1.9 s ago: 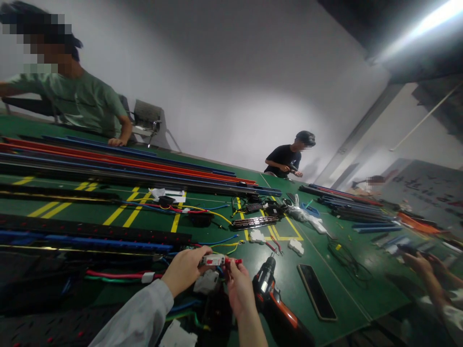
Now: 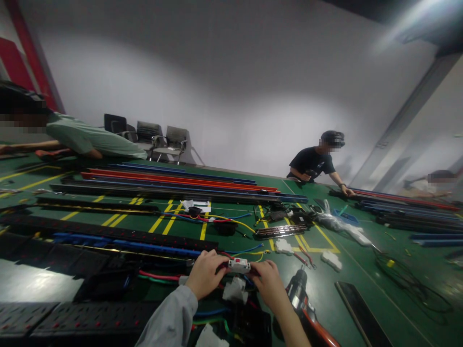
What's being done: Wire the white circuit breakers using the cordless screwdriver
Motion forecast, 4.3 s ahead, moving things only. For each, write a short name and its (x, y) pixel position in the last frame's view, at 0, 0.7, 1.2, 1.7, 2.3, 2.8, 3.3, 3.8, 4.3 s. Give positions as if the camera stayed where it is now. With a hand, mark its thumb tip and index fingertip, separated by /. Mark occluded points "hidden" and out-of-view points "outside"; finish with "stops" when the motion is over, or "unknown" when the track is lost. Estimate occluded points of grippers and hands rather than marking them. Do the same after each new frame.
short red wire: (253, 270) (254, 270) (253, 268) (252, 270) (254, 269) (254, 269) (254, 269) (254, 269) (254, 284)
right hand: (253, 274)/(247, 263) (253, 274)/(246, 266) (256, 274)/(247, 274) (258, 274)/(249, 274) (254, 270)/(249, 265) (251, 271)/(245, 263) (252, 270)/(245, 264) (252, 273)/(247, 261) (301, 313)/(301, 287)

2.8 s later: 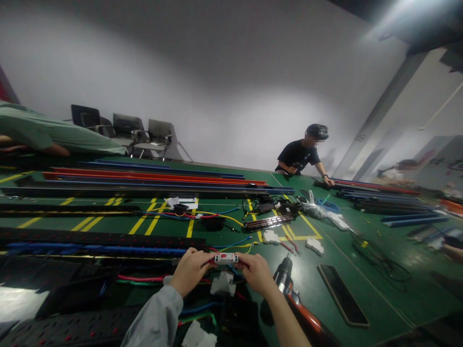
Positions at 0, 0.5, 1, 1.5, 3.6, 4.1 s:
long black socket strip: (101, 238) (101, 238) (101, 238) (101, 238) (101, 238) (82, 247)
short red wire: (242, 261) (241, 262) (242, 261) (242, 276) stops
left hand: (214, 262)/(220, 255) (216, 263)/(221, 254) (216, 263)/(219, 254) (219, 266)/(223, 255) (216, 261)/(221, 255) (185, 251)/(186, 249)
right hand: (238, 263)/(232, 256) (238, 263)/(231, 257) (239, 266)/(233, 254) (286, 298)/(286, 274) unknown

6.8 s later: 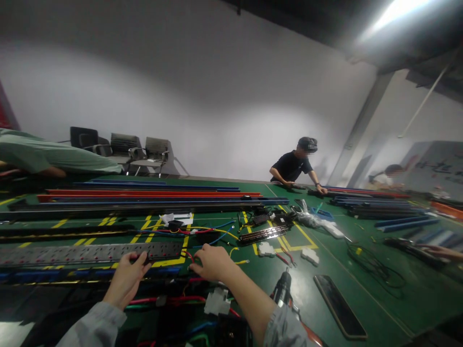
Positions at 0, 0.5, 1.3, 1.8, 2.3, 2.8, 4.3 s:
white circuit breaker: (266, 249) (266, 249) (266, 249) (266, 249) (261, 246) (254, 242) (231, 250)
long black socket strip: (83, 254) (115, 258) (86, 257) (115, 254) stops
right hand: (192, 264)/(197, 257) (216, 257)/(211, 257) (222, 256)/(221, 258) (227, 253)/(225, 246) unknown

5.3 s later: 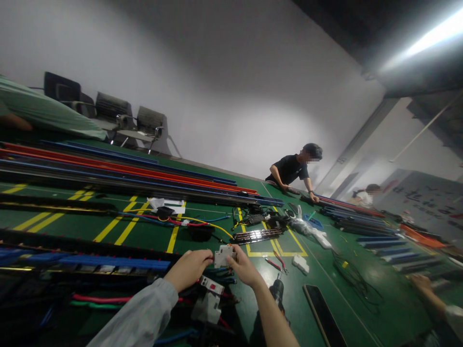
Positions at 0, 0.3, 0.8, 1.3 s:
black and orange cordless screwdriver: (277, 302) (277, 302) (277, 302) (278, 314)
left hand: (212, 259)/(214, 263) (212, 261)/(217, 257) (216, 268)/(219, 257) (216, 264)/(215, 265)
right hand: (228, 256)/(226, 248) (226, 260)/(226, 250) (225, 265)/(225, 256) (271, 299)/(274, 274)

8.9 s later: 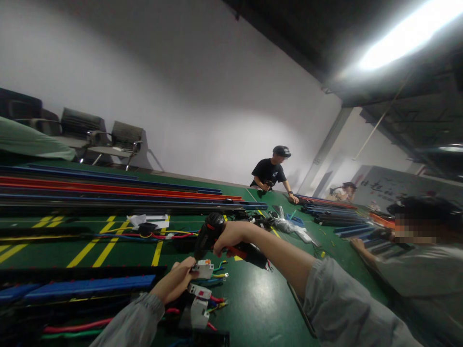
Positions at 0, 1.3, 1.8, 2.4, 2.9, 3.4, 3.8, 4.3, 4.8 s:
black and orange cordless screwdriver: (226, 235) (229, 237) (251, 231) (253, 298) (255, 304) (265, 300) stops
short red wire: hidden hidden hidden (260, 263) (260, 263) (256, 259) (244, 259) (225, 268) (219, 270)
right hand: (217, 256)/(217, 252) (218, 257)/(217, 252) (240, 246)/(241, 240) (268, 318)/(254, 283) (274, 333)/(255, 292) (259, 266)/(256, 260) (246, 259)/(242, 258) (223, 269)/(219, 268) (219, 272)/(214, 270)

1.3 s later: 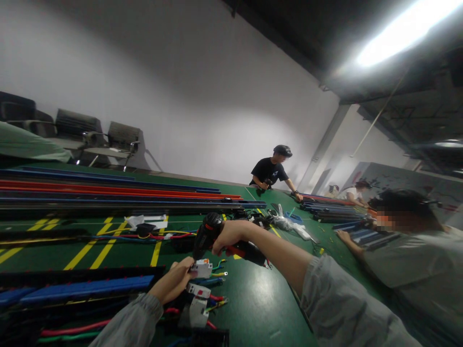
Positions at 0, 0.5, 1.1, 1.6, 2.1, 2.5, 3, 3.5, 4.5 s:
black and orange cordless screwdriver: (224, 235) (245, 229) (250, 295) (253, 301) (262, 297) stops
short red wire: hidden hidden (258, 261) (258, 261) (254, 257) (242, 257) (224, 266) (218, 268) (220, 268)
right hand: (216, 256)/(215, 251) (237, 244)/(238, 238) (267, 314)/(253, 281) (272, 329)/(253, 289) (258, 264)/(254, 258) (245, 257)/(241, 256) (222, 268)/(217, 267) (218, 271)/(213, 268) (220, 270)/(213, 264)

